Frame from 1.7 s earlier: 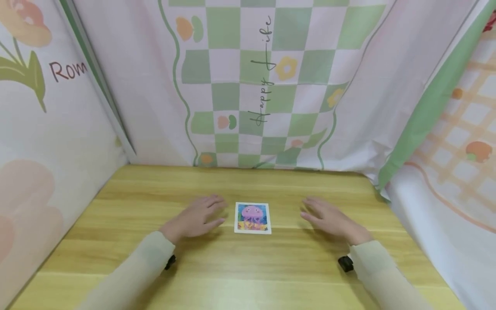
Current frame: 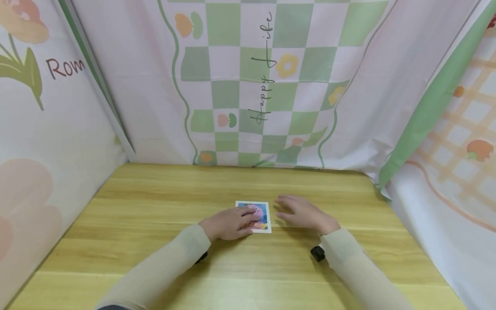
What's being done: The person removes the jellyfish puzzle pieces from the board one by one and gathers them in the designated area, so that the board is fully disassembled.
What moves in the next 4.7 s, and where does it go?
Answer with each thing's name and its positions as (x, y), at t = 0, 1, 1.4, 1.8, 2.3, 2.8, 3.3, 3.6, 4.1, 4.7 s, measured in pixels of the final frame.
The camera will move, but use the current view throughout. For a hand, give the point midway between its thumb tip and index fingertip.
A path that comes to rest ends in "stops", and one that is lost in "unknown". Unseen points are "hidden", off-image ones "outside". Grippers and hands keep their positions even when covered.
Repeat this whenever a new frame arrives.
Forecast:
blue and pink corner puzzle piece: (262, 208) (262, 208) (262, 207) (262, 207) (263, 206) (270, 206) (303, 207) (318, 209) (331, 211) (331, 213)
right hand: (286, 207) (274, 210) (273, 210) (273, 210) (273, 208) (281, 205) (312, 206) (327, 207) (341, 210) (340, 213)

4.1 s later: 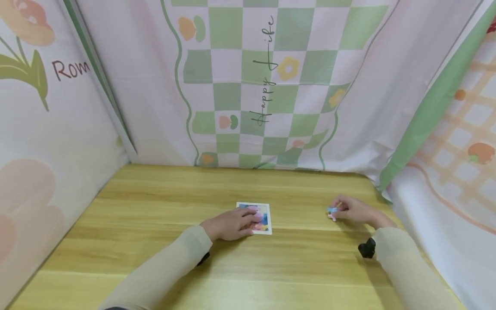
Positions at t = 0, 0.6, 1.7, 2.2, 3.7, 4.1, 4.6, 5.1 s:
right hand: (341, 212) (341, 214) (339, 213) (339, 210) (272, 208) (266, 210) stops

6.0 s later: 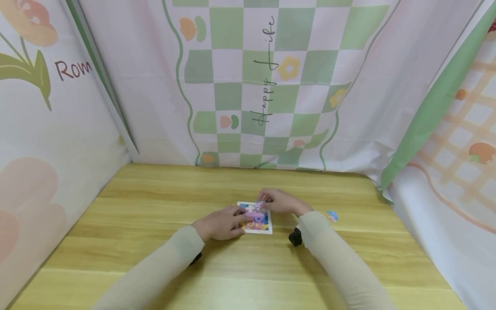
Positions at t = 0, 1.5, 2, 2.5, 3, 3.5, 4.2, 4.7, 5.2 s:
pink spotted edge puzzle piece: (260, 206) (315, 213) stops
right hand: (270, 204) (325, 212) (326, 213) (326, 213) (322, 210) (300, 207) (264, 206) (255, 209) (254, 209)

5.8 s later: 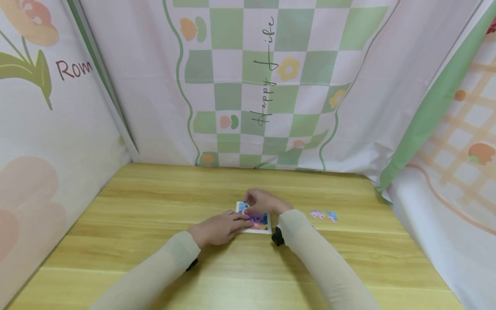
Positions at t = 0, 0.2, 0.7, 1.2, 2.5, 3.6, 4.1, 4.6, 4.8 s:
mostly blue corner puzzle piece: (243, 207) (244, 206) (247, 205) (266, 207) (301, 210) (301, 212) hidden hidden hidden
right hand: (254, 208) (254, 207) (256, 205) (275, 206) (310, 210) (307, 209) (296, 210) (279, 213) (276, 216)

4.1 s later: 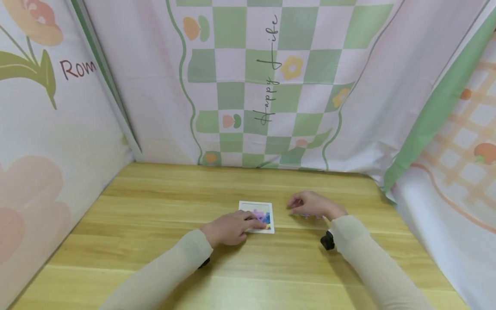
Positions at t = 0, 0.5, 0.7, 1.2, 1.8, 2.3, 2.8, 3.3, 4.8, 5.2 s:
purple and dark blue edge puzzle piece: (266, 217) (266, 217) (266, 218) (266, 217) (266, 216) (265, 215) (265, 213) (283, 211) (339, 226) (340, 228)
right hand: (299, 210) (282, 212) (279, 215) (277, 217) (278, 217) (277, 216) (277, 215) (294, 211) (351, 226) (350, 226)

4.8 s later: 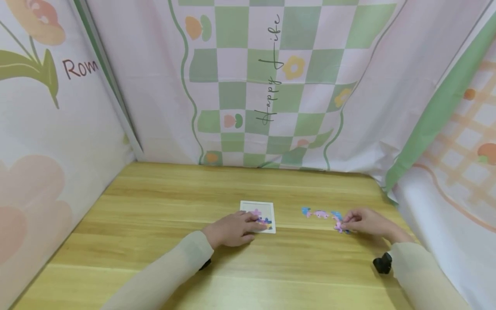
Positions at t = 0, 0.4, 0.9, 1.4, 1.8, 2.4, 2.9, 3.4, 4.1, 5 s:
right hand: (352, 226) (351, 226) (351, 224) (349, 216) (332, 213) (301, 209) (278, 212) (268, 215) (268, 214) (268, 211)

